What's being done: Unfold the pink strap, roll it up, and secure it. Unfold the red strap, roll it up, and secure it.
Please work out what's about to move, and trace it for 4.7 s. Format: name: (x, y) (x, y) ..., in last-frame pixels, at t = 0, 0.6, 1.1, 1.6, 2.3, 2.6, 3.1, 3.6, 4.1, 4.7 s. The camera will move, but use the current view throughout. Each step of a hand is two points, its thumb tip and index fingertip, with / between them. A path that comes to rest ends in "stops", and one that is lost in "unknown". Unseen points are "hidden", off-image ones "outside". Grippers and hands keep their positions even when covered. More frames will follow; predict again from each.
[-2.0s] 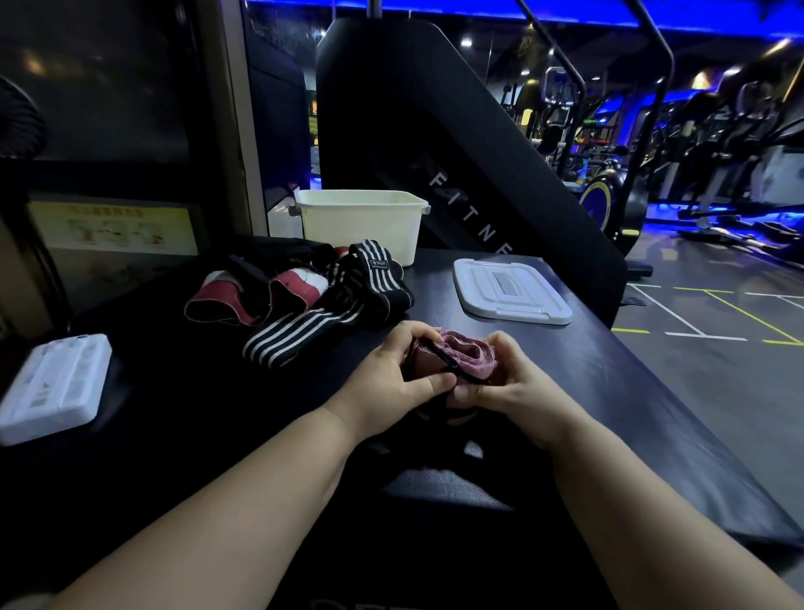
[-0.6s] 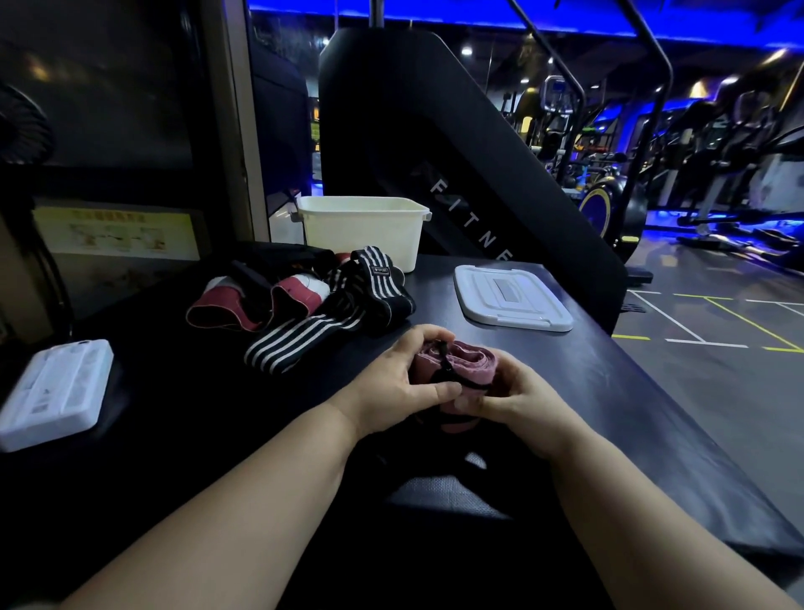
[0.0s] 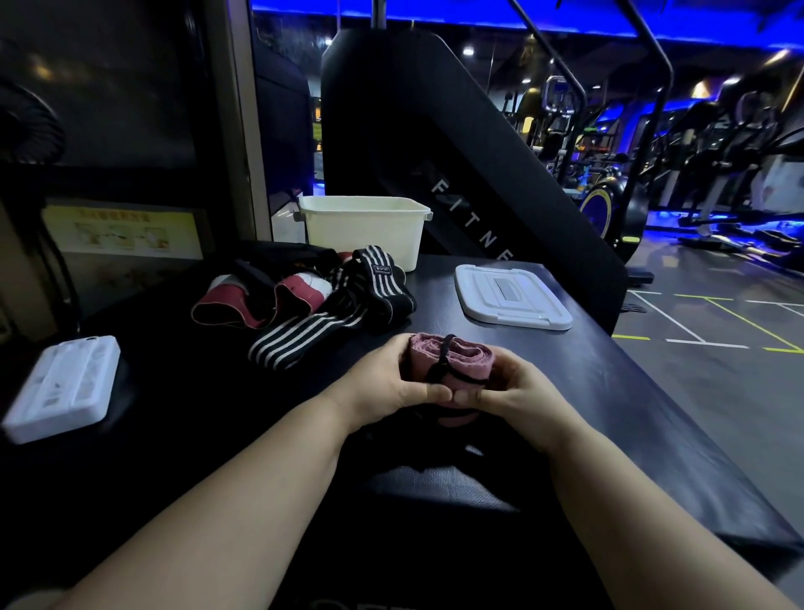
pink wrist strap with black bands: (450, 370) (451, 370) (495, 355) (545, 336) (562, 321) (563, 319) (563, 320) stops
left hand: (451, 399)/(436, 342) (441, 409)/(438, 346) (491, 393)/(475, 332) (542, 366)/(529, 316) (557, 345)/(538, 303) (556, 344)/(541, 307) (558, 342)/(542, 303) (541, 335)/(514, 317) (422, 332)/(410, 331) (328, 309)/(320, 298)
right hand: (454, 405)/(452, 356) (458, 412)/(453, 358) (501, 401)/(491, 343) (549, 370)/(553, 322) (568, 343)/(574, 305) (567, 338)/(575, 302) (568, 338)/(575, 298) (583, 326)/(606, 300) (450, 316)/(458, 322) (356, 305)/(362, 307)

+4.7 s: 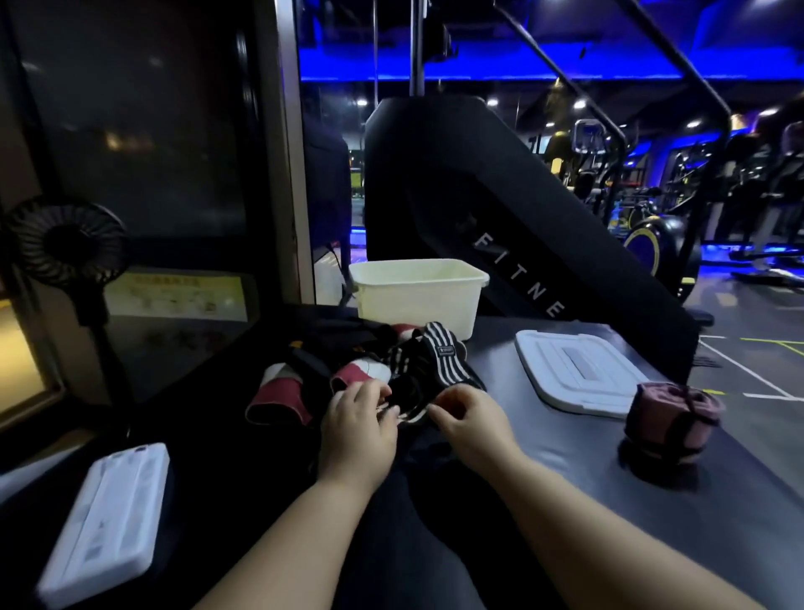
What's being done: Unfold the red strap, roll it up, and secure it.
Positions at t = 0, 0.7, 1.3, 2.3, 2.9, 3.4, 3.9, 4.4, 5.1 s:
red and grey wrist strap: (320, 387) (348, 391) (346, 407) (366, 384) (366, 393) (383, 395) (386, 409) (368, 406) (363, 404)
left hand: (394, 409)/(385, 395) (333, 384)/(334, 385) (300, 383)/(260, 387) (359, 395)/(371, 390) (329, 378)/(346, 387) (372, 384)/(368, 407) (361, 394)/(348, 400) (380, 410)/(328, 396) (352, 377)/(343, 394)
right hand: (426, 404)/(434, 407) (352, 372)/(378, 376) (376, 402)/(398, 376) (353, 388)/(388, 377) (388, 390)/(374, 362) (382, 383)/(388, 372) (384, 389)/(384, 377) (392, 373)/(375, 376) (365, 388)/(375, 397)

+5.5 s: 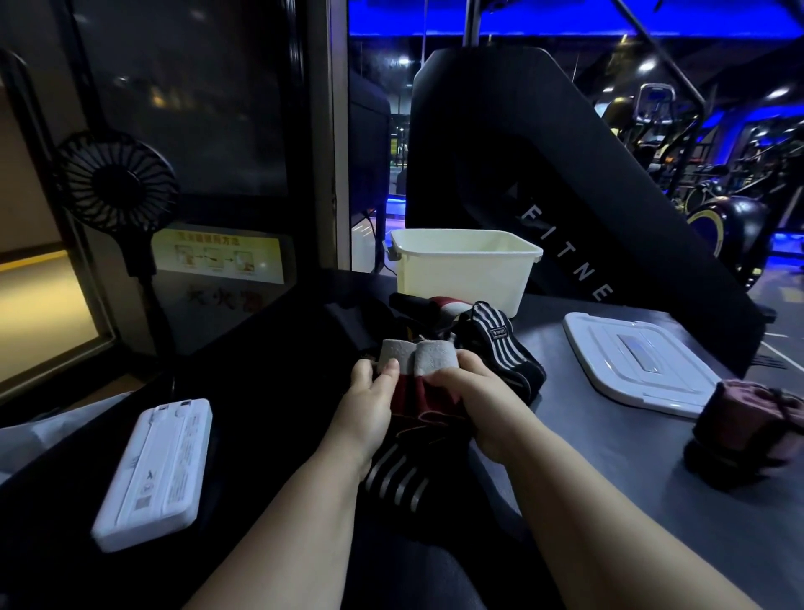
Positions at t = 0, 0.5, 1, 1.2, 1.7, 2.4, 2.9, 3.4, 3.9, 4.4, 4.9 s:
red and grey wrist strap: (420, 385) (425, 397) (437, 401) (433, 404) (447, 408) (530, 442) (478, 432) (566, 449) (628, 504) (652, 513) (680, 563)
left hand: (398, 349)/(397, 373) (383, 361)/(387, 364) (394, 369)/(391, 362) (392, 367)/(384, 367) (375, 371)/(367, 377) (446, 411)/(417, 398) (420, 435)/(435, 415) (538, 402)/(550, 442) (598, 425)/(596, 434) (638, 477)/(615, 446) (715, 559)/(639, 493)
right hand: (423, 376)/(427, 359) (423, 389)/(426, 362) (436, 391)/(428, 371) (427, 392)/(425, 373) (449, 390)/(448, 386) (524, 438)/(522, 417) (466, 409)/(483, 393) (546, 438)/(563, 403) (619, 571)/(619, 475) (684, 545)/(697, 441) (708, 512)/(698, 476)

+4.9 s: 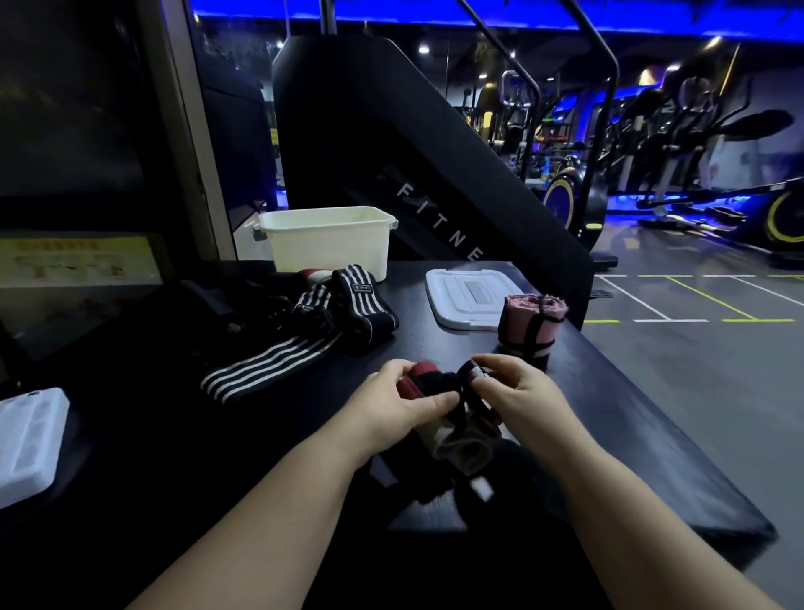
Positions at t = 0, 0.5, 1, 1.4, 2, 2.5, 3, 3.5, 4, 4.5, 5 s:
red and grey wrist strap: (452, 413) (439, 356) (434, 385) (433, 388) (439, 394) (455, 418) (496, 428) (469, 425) (455, 430) (440, 431) (428, 434)
left hand: (462, 399)/(431, 376) (430, 371)/(402, 354) (414, 355)/(391, 338) (413, 365)/(401, 369) (389, 359)/(367, 350) (400, 396)/(380, 372) (449, 436)/(438, 381) (440, 425)/(432, 370) (423, 414)/(412, 385) (426, 429)/(413, 389) (412, 447)/(407, 401)
right hand: (468, 375)/(466, 355) (493, 354)/(487, 348) (470, 337)/(465, 379) (455, 395)/(468, 364) (497, 407)/(509, 358) (532, 425)/(540, 376) (577, 433)/(588, 399) (502, 422)/(497, 383) (504, 422)/(505, 384) (464, 441)/(442, 387) (432, 413)/(422, 387)

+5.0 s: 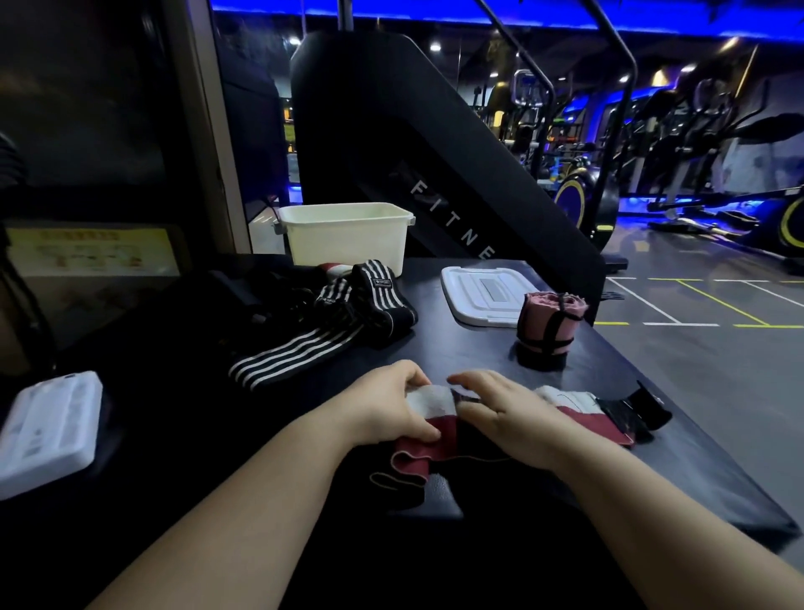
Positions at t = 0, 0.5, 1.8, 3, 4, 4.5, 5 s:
red and grey wrist strap: (452, 425) (441, 429) (426, 425) (398, 433) (398, 434) (420, 435) (450, 436)
left hand: (437, 437)/(432, 392) (422, 424)/(417, 392) (366, 412)/(348, 405) (335, 406)/(319, 398) (337, 401)/(337, 378) (386, 429)/(383, 388) (425, 437)/(426, 397)
right hand: (456, 404)/(445, 379) (438, 412)/(458, 407) (432, 417)/(455, 408) (392, 432)/(369, 388) (386, 430)/(368, 395) (434, 440)/(428, 391) (476, 427)/(471, 392)

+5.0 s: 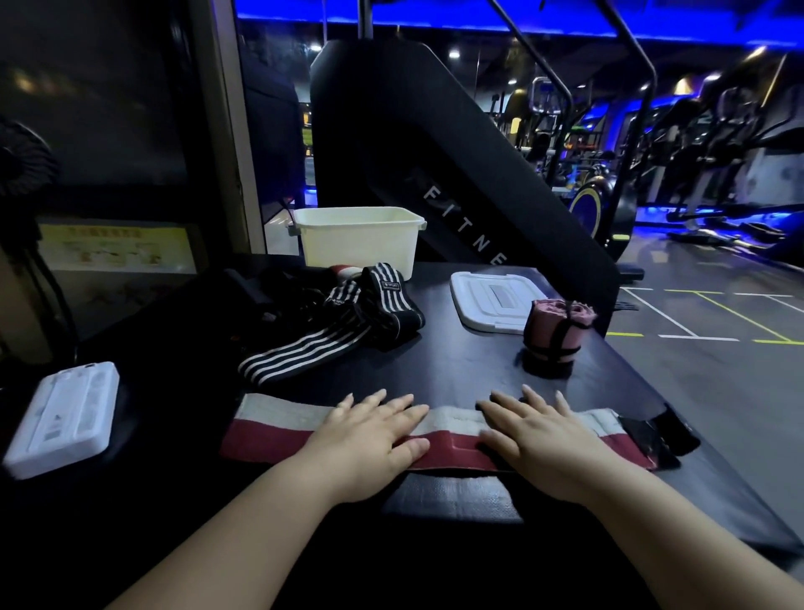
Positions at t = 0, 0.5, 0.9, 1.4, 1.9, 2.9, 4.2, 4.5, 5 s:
red and grey wrist strap: (452, 439) (453, 440) (381, 439) (381, 439) (381, 439) hidden hidden hidden hidden
red and grey wrist strap: (345, 272) (345, 272) (345, 272) (345, 272) (350, 265) (356, 264) (368, 242) (377, 242) (385, 236)
black strap with white stripes: (383, 304) (383, 304) (383, 304) (383, 304) (381, 298) (370, 319) (368, 306) (375, 304) (379, 302)
left hand: (426, 439)/(429, 399) (402, 439)/(401, 398) (394, 416)/(394, 391) (354, 310)/(337, 311) (351, 263)/(342, 270) (346, 261)/(347, 277) (361, 244)/(372, 234) (369, 240)/(373, 232) (368, 228)/(370, 234)
right hand: (478, 431)/(474, 397) (501, 439)/(491, 396) (489, 438)/(491, 401) (404, 337)/(408, 324) (383, 276)/(382, 265) (372, 258)/(376, 266) (370, 246)/(365, 238) (378, 244)/(381, 233) (387, 236)/(389, 225)

